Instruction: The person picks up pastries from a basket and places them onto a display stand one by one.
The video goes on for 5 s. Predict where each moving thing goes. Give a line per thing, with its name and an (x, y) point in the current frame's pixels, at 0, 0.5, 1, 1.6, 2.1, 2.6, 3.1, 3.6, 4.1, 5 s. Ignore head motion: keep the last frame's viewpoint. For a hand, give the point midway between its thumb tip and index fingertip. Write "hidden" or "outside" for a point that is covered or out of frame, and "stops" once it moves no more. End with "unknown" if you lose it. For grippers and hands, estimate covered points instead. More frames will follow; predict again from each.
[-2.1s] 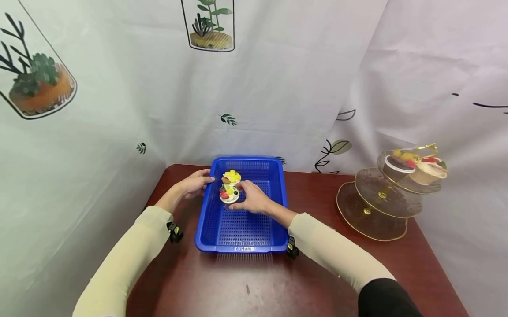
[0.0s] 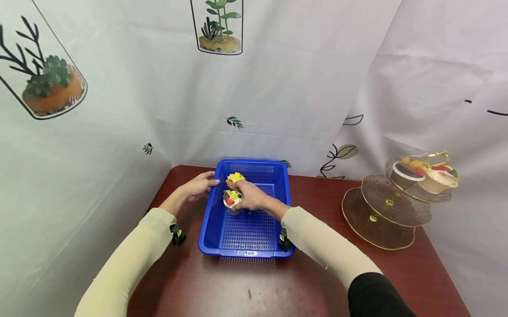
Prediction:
cream cupcake with strawberry and mixed fruit: (233, 201) (233, 202) (234, 202) (240, 193) (255, 189) (267, 186) (281, 188) (306, 187) (333, 185) (365, 196)
right hand: (228, 200) (227, 203) (229, 201) (234, 192) (250, 187) (263, 184) (279, 186) (306, 186) (336, 184) (370, 196)

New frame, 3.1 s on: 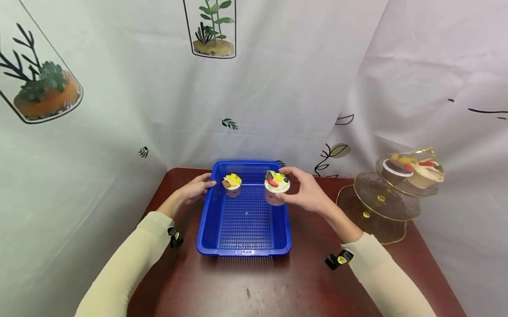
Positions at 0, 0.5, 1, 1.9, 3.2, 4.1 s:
cream cupcake with strawberry and mixed fruit: (276, 187) (300, 185) (326, 183) (357, 193) (390, 206) (402, 204)
right hand: (274, 185) (301, 184) (328, 182) (361, 193) (396, 206) (409, 205)

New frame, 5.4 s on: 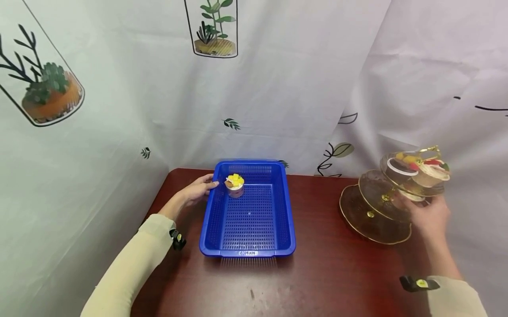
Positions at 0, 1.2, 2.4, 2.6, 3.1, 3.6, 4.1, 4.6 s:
right hand: (411, 191) (415, 200) (359, 195) (341, 192) (311, 186) (287, 178) (263, 165) (249, 160)

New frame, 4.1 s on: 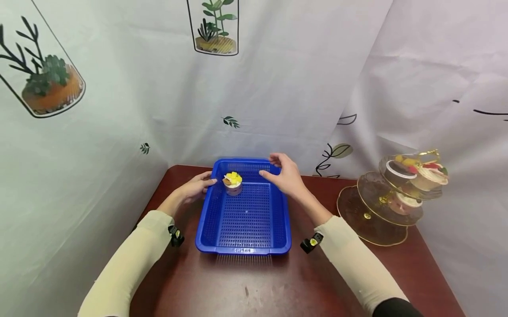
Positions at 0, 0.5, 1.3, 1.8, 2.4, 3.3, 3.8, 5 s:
right hand: (261, 163) (248, 159) (235, 169) (231, 174) (229, 179) (229, 185) (228, 188) (230, 183)

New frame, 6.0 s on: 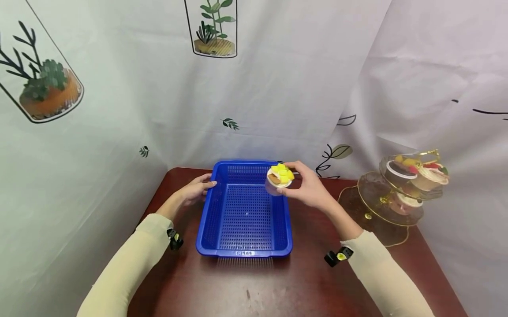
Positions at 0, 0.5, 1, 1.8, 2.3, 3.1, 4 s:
cream cupcake with yellow mango topping: (279, 179) (322, 182) (365, 192) (377, 196) (383, 195) stops
right hand: (277, 179) (323, 184) (365, 195) (380, 197) (386, 196) (385, 197) (389, 202)

